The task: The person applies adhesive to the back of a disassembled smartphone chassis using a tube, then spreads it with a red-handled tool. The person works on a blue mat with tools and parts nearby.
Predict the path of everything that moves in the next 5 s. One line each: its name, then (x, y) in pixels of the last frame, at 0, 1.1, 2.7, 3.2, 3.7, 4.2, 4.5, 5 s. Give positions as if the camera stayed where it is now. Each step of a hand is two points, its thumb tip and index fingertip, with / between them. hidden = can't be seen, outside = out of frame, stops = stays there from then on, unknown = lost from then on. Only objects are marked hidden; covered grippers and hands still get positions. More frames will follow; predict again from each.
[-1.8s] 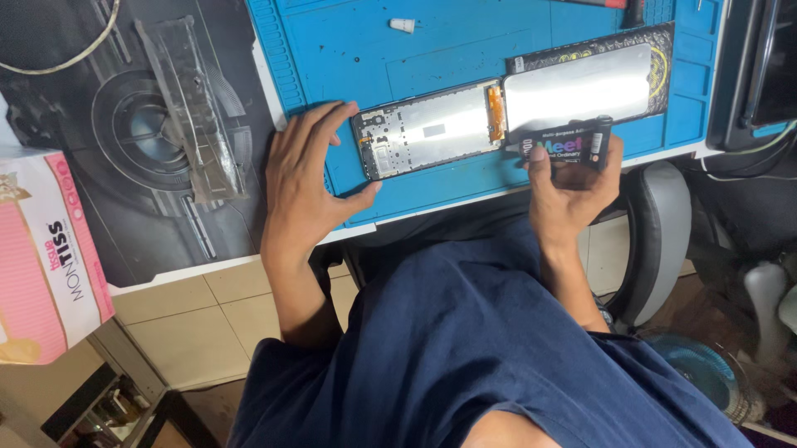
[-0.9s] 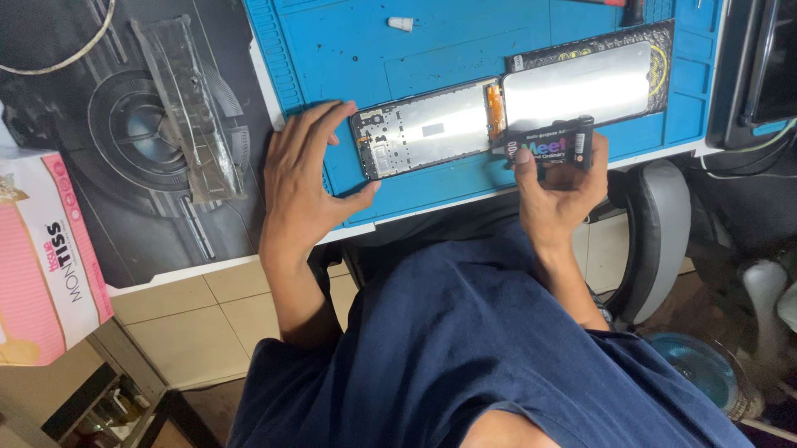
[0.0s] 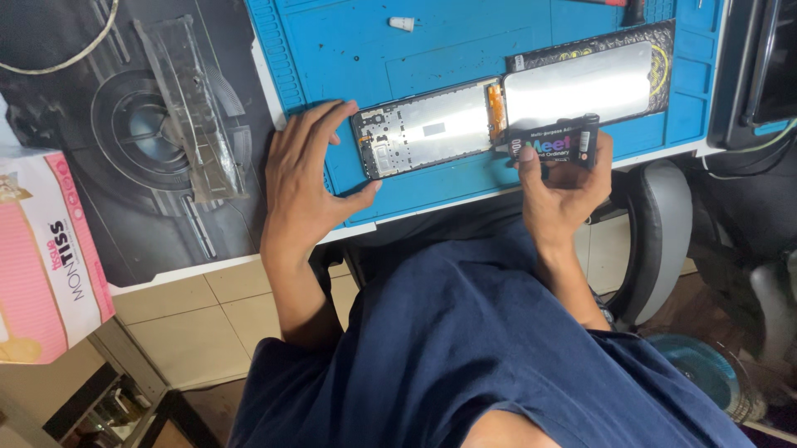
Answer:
black adhesive tube: (549, 143) (599, 149) hidden hidden hidden hidden hidden hidden
left hand: (375, 190)/(351, 106) (375, 192)/(351, 109) (329, 175)/(313, 148) (322, 168)/(305, 122) (317, 164)/(316, 120) stops
right hand: (526, 145)/(560, 132) (584, 153)/(614, 126) unknown

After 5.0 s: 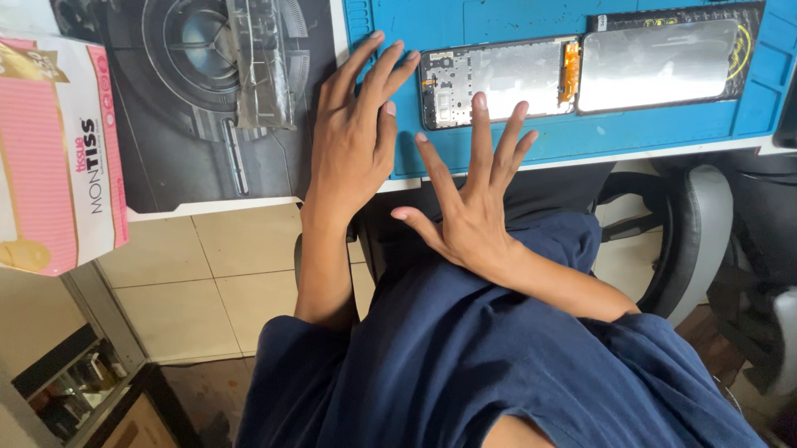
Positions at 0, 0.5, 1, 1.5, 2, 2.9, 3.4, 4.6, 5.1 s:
right hand: (392, 204)/(420, 131) (388, 180)/(424, 106) (407, 191)/(432, 128) (412, 180)/(431, 117) (414, 181)/(437, 122) (419, 190)/(437, 125) (422, 195)/(456, 137) (407, 235)/(438, 159) (428, 229)/(483, 152)

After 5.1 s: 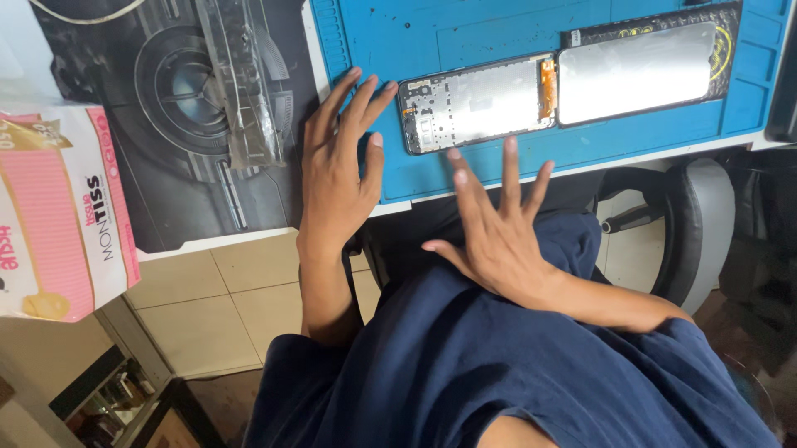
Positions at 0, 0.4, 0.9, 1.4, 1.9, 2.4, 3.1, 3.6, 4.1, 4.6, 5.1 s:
right hand: (420, 245)/(462, 171) (402, 235)/(430, 159) (409, 244)/(439, 167) (423, 255)/(460, 178) (421, 235)/(455, 156) (422, 230)/(455, 151) (428, 226)/(448, 148) (454, 239)/(494, 166) (452, 229)/(492, 153) (448, 221)/(477, 145) (456, 227)/(487, 151)

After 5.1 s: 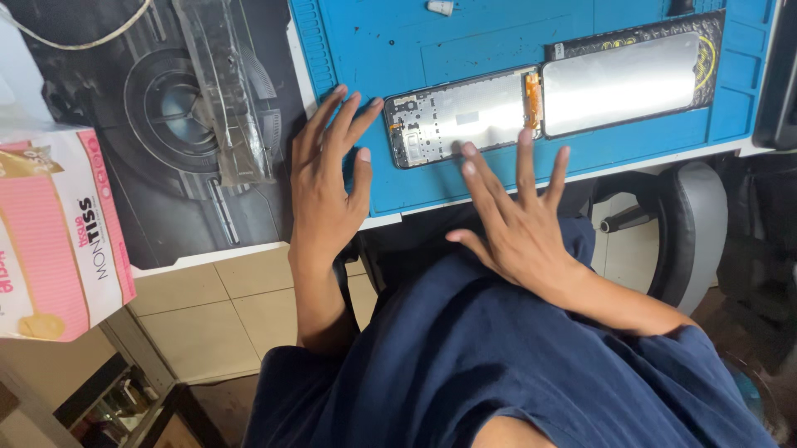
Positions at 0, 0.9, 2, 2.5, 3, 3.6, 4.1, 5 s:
right hand: (449, 235)/(476, 162) (461, 230)/(502, 157) (465, 219)/(504, 145) (473, 217)/(520, 147) (513, 200)/(574, 140) (500, 212)/(550, 152) (510, 206)/(559, 142) (497, 231)/(555, 178)

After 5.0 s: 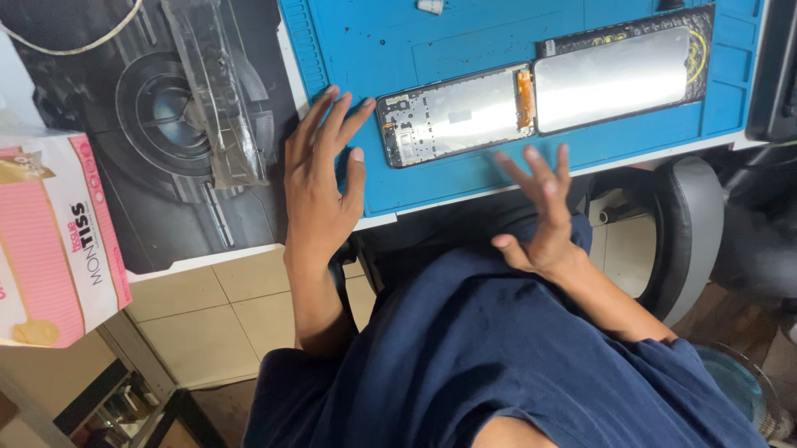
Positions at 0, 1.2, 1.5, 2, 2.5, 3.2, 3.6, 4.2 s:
right hand: (492, 228)/(548, 175) (505, 227)/(561, 165) (510, 222)/(563, 161) (485, 237)/(528, 182) (471, 241)/(513, 188) (471, 228)/(517, 176) (524, 211)/(577, 168) (532, 213)/(580, 168)

